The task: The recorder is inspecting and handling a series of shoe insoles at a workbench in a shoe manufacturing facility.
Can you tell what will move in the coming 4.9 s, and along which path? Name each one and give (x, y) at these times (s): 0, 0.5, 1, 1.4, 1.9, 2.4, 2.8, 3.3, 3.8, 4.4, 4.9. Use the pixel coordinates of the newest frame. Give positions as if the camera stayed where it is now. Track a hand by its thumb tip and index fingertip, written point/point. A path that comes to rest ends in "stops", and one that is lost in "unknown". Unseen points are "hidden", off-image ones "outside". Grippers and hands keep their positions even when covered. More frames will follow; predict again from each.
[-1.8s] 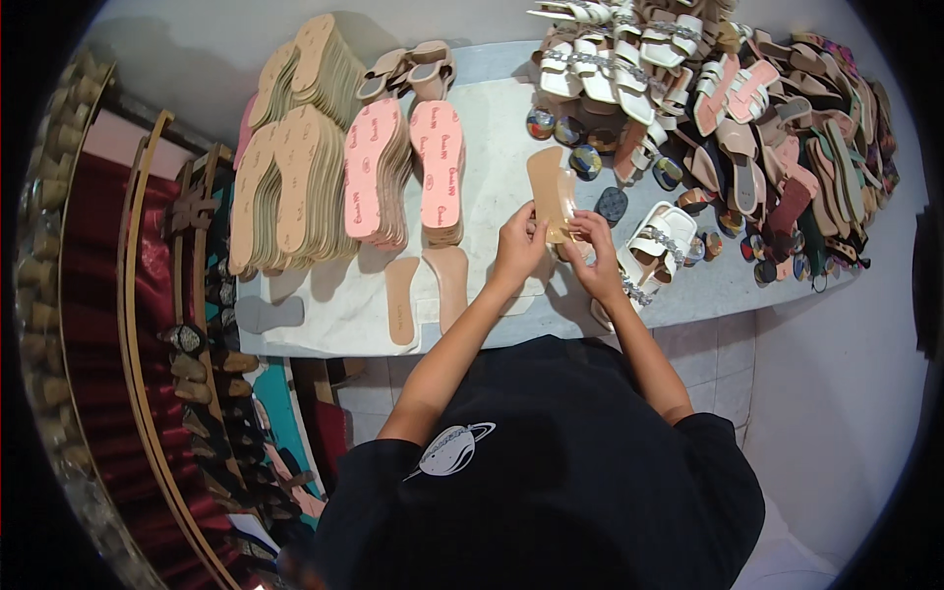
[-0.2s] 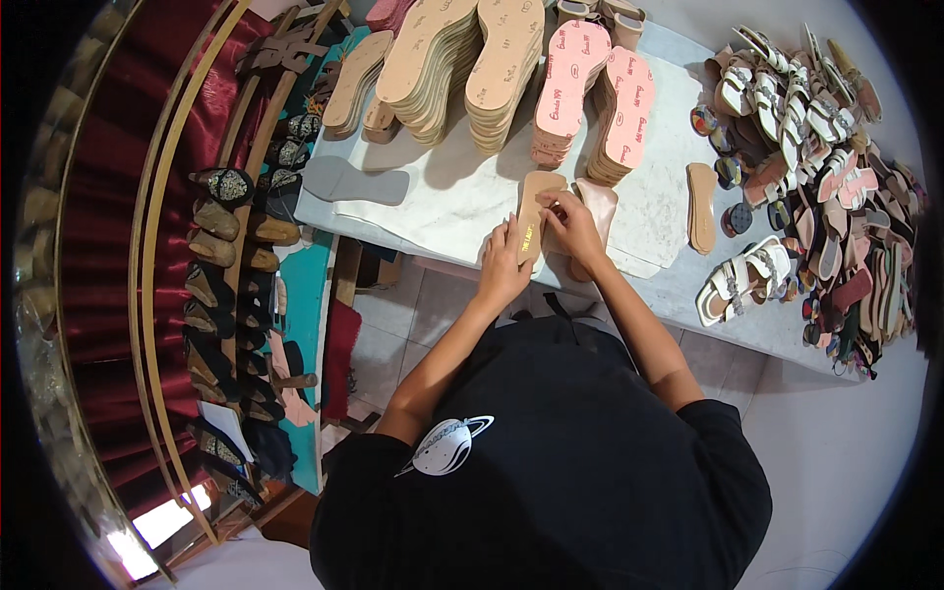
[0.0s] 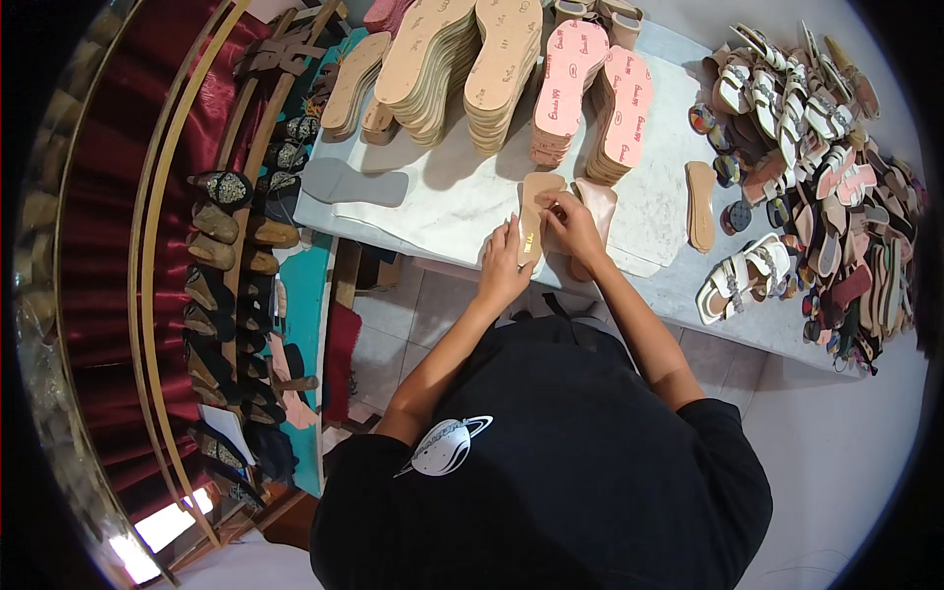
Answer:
left hand: (530, 265)/(512, 215) (530, 266)/(518, 218) (530, 267)/(524, 229) (531, 267)/(524, 232) (534, 263)/(524, 233) (595, 245)/(597, 216) (656, 260)/(665, 234) (681, 250)/(695, 218) (665, 243)/(687, 214) (675, 240)/(680, 203) (684, 231)/(679, 211)
right hand: (545, 213)/(542, 195) (544, 216)/(543, 200) (544, 215)/(541, 198) (544, 216)/(545, 195) (544, 219)/(559, 191) (625, 234)/(636, 215) (683, 246)/(692, 234) (694, 237)/(705, 220) (686, 237)/(699, 221) (681, 249)/(695, 226) (695, 240)/(696, 230)

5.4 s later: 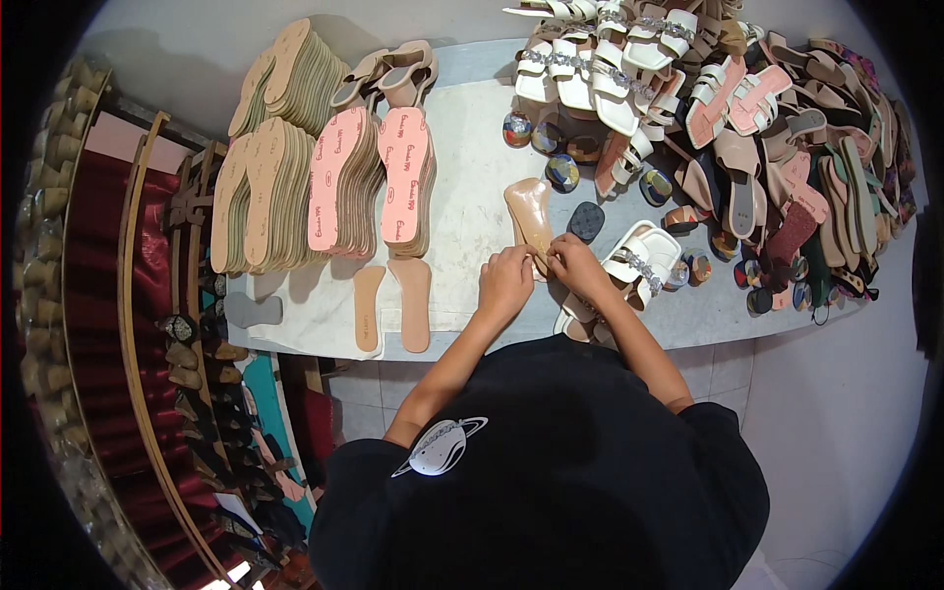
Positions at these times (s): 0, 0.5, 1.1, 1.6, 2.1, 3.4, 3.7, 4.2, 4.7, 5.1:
glossy tan insole with gold logo: (534, 221) (533, 218) (534, 207) (550, 193) (526, 207) (367, 308) stops
left hand: (528, 261)/(529, 256) (528, 269)/(531, 262) (526, 211)/(527, 218) (525, 201)/(521, 211) (520, 219)/(524, 205) (364, 333)/(351, 326) (366, 331)/(357, 324) (368, 333)/(358, 326) (397, 308)/(380, 294) (510, 274)/(507, 257)
right hand: (551, 259)/(551, 257) (553, 244)/(556, 243) (563, 232)/(564, 229) (582, 219)/(582, 213) (545, 266)/(546, 256) (388, 273)/(364, 272) (389, 270)/(366, 271) (394, 275)/(375, 270) (410, 286)/(390, 283) (530, 256)/(523, 237)

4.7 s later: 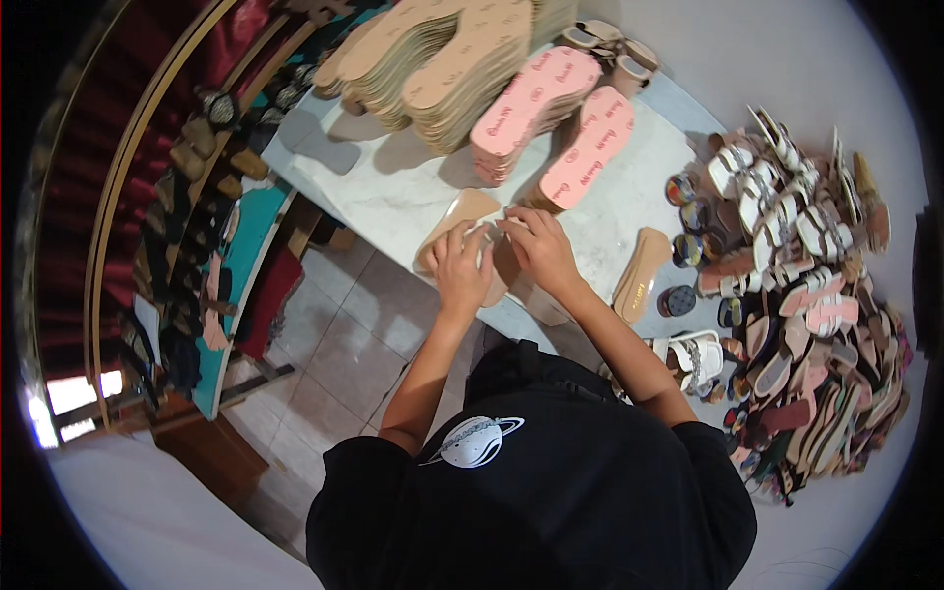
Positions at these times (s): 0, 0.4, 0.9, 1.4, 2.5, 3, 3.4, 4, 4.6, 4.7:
glossy tan insole with gold logo: (640, 274) (640, 274) (642, 269) (645, 267) (652, 262) (651, 277) (650, 294) (634, 281) (636, 291) (640, 291)
left hand: (486, 250)/(483, 227) (599, 295)/(608, 280) (608, 304)/(624, 291) (611, 305)/(621, 297) (641, 258)/(630, 255) (638, 273)/(635, 266) (636, 293)/(642, 280) (636, 254)/(628, 262) (638, 236)/(628, 231) (642, 244)/(629, 231)
right hand: (516, 241)/(502, 225) (620, 292)/(629, 274) (613, 309)/(638, 285) (626, 307)/(637, 291) (643, 300)/(646, 297) (646, 292)/(654, 283) (664, 286)/(678, 273) (646, 267)/(664, 253) (657, 276)/(672, 261) (661, 275)/(676, 260)

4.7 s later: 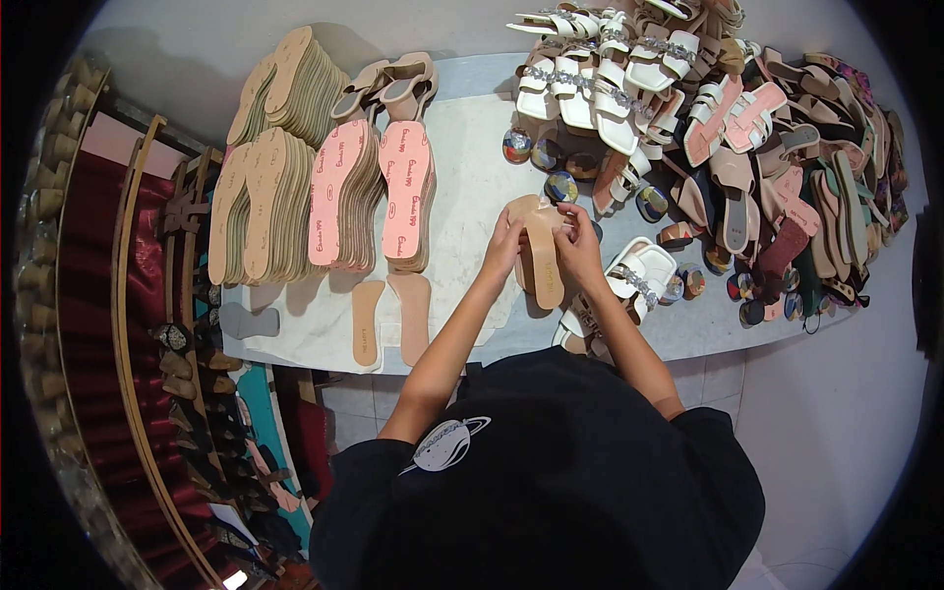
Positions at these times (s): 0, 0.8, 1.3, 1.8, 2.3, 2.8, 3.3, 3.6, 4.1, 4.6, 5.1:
glossy tan insole with gold logo: (544, 258) (463, 283) (385, 313) (368, 318) (369, 320) (373, 319) (374, 319) (375, 319) (371, 322) stops
left hand: (519, 218)/(510, 212) (461, 322)/(454, 305) (384, 340)/(383, 331) (372, 342)/(369, 334) (375, 346)/(372, 337) (374, 346)/(371, 338) (375, 346)/(371, 337) (375, 346)/(371, 337) (374, 345)/(367, 331) (425, 318)/(421, 299) (508, 309)/(519, 280)
right hand: (555, 229)/(560, 205) (482, 256)/(484, 237) (405, 297)/(400, 271) (387, 310)/(381, 286) (383, 309)/(380, 288) (389, 306)/(387, 286) (392, 305)/(391, 284) (393, 309)/(391, 287) (394, 314)/(390, 286) (438, 314)/(440, 284) (537, 300)/(544, 281)

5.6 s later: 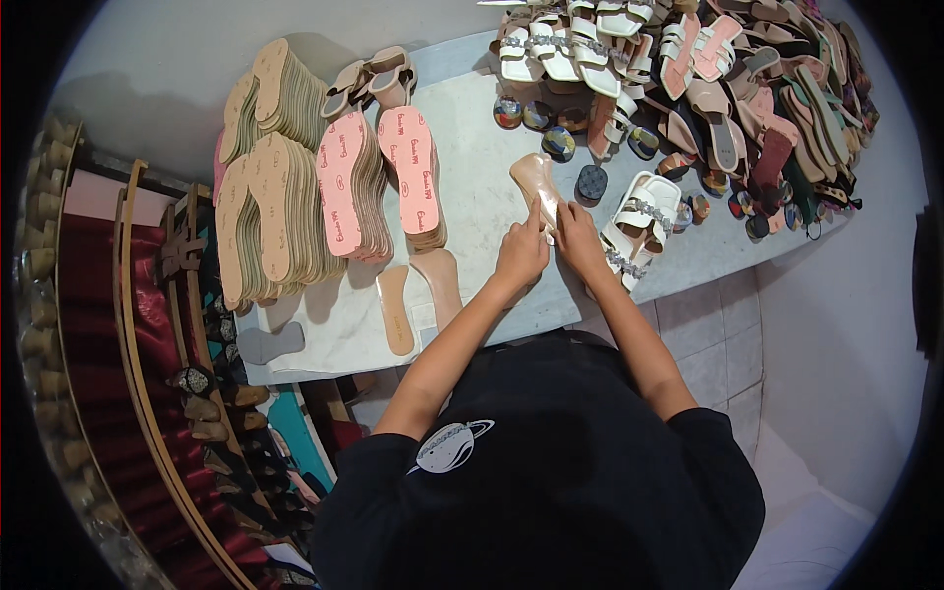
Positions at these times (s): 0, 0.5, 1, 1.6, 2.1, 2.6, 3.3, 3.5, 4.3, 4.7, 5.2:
glossy tan insole with gold logo: (540, 195) (539, 191) (542, 208) (460, 299) (419, 306) (401, 315) (397, 302) (399, 297) (397, 310) stops
left hand: (541, 242)/(534, 198) (536, 236)/(527, 198) (537, 207)/(534, 202) (461, 309)/(460, 304) (431, 322)/(430, 307) (414, 333)/(408, 311) (415, 345)/(396, 313) (416, 354)/(398, 317) (413, 357)/(388, 321) (412, 352)/(391, 320) (415, 346)/(400, 319)
right hand: (557, 232)/(563, 202) (568, 212)/(571, 206) (564, 222)/(564, 214) (505, 309)/(494, 299) (449, 317)/(447, 307) (419, 313)/(424, 311) (416, 300)/(420, 301) stops

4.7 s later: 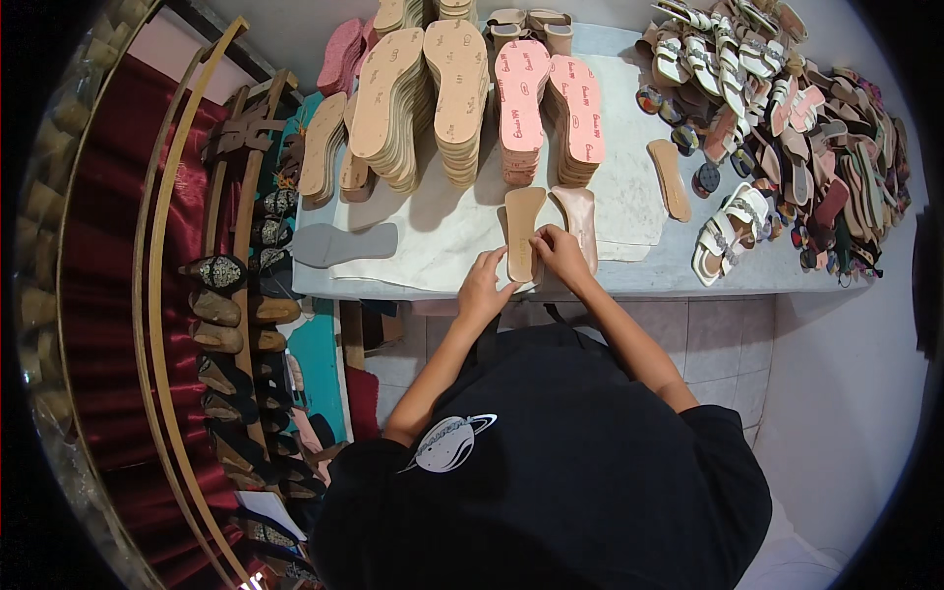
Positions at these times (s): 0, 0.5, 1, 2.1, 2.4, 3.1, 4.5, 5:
left hand: (517, 288)/(506, 248) (519, 284)/(513, 251) (518, 284)/(515, 255) (560, 254)/(559, 227) (613, 241)/(614, 216) (654, 230)/(658, 208) (663, 215)/(673, 197) (664, 225)/(677, 207)
right hand: (533, 240)/(537, 240) (531, 239)/(537, 236) (531, 242)/(538, 222) (571, 238)/(572, 223) (626, 233)/(627, 223) (662, 222)/(674, 203) (670, 214)/(668, 212) (668, 214)/(667, 214)

